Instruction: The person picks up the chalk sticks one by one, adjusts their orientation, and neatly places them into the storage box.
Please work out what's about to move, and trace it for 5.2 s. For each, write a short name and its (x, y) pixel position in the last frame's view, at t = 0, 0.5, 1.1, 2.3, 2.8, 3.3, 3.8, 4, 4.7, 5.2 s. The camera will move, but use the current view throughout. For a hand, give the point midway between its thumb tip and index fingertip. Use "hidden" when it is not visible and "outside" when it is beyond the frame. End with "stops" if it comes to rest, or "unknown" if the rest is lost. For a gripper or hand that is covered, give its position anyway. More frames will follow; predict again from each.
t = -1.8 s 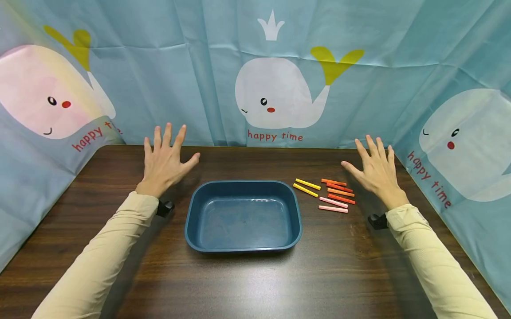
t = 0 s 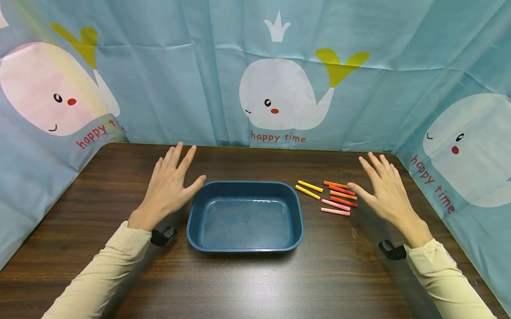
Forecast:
left hand: (193, 161) (197, 170) (200, 179) (205, 193) (205, 195) (207, 198) unknown

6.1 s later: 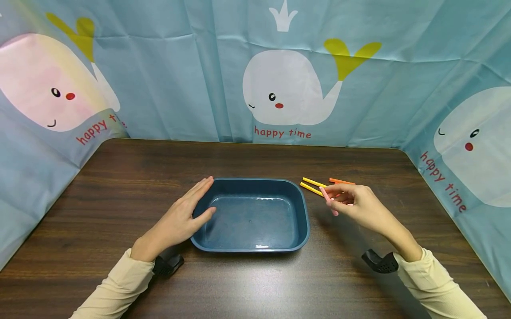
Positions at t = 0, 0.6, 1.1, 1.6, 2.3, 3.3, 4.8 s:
light pink chalk stick: (328, 200) (317, 196) (304, 196) (290, 196) (273, 200) (248, 206) (221, 212)
right hand: (322, 199) (310, 194) (298, 192) (283, 194) (267, 195) (240, 201) (214, 210)

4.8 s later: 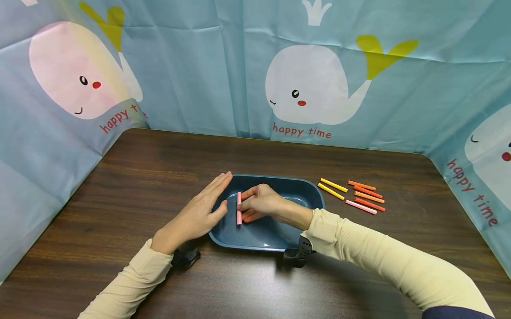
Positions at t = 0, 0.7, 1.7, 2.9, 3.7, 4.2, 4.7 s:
light pink chalk stick: (239, 208) (226, 215) stops
right hand: (232, 206) (229, 209) (229, 209) (266, 197) (310, 186) (334, 187) (347, 190)

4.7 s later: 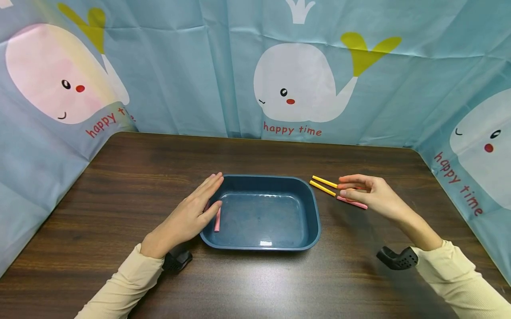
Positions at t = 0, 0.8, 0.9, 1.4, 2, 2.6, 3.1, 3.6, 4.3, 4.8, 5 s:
pink chalk stick: (352, 202) (352, 202) (352, 202) (351, 203) (351, 201) (348, 197) (342, 195) (333, 191) (311, 188) (298, 187) (291, 187)
right hand: (337, 187) (343, 200) (343, 200) (342, 204) (342, 202) (341, 196) (335, 194) (324, 189) (304, 184) (291, 182) (284, 183)

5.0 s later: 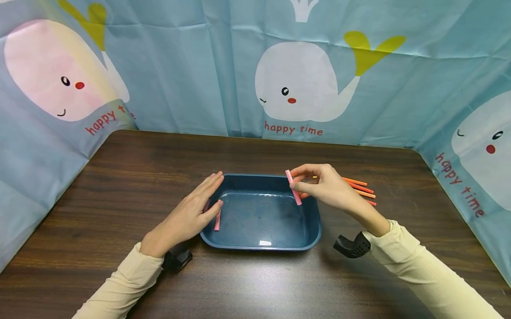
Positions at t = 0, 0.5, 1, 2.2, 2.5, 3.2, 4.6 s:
pink chalk stick: (293, 187) (280, 188) (268, 187) (249, 193) (245, 195) (233, 206) (221, 214)
right hand: (286, 182) (271, 182) (260, 181) (240, 189) (236, 190) (226, 202) (221, 206)

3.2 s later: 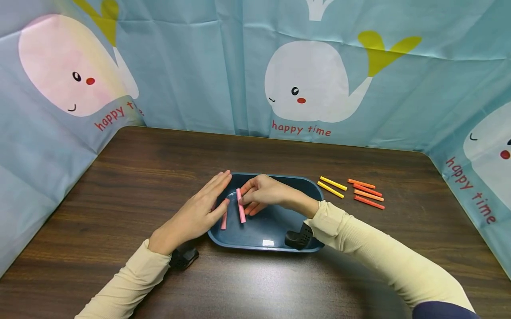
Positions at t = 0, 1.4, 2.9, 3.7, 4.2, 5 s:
pink chalk stick: (240, 206) (229, 213) stops
right hand: (234, 202) (229, 205) (258, 186) (279, 176) (296, 171) (314, 176)

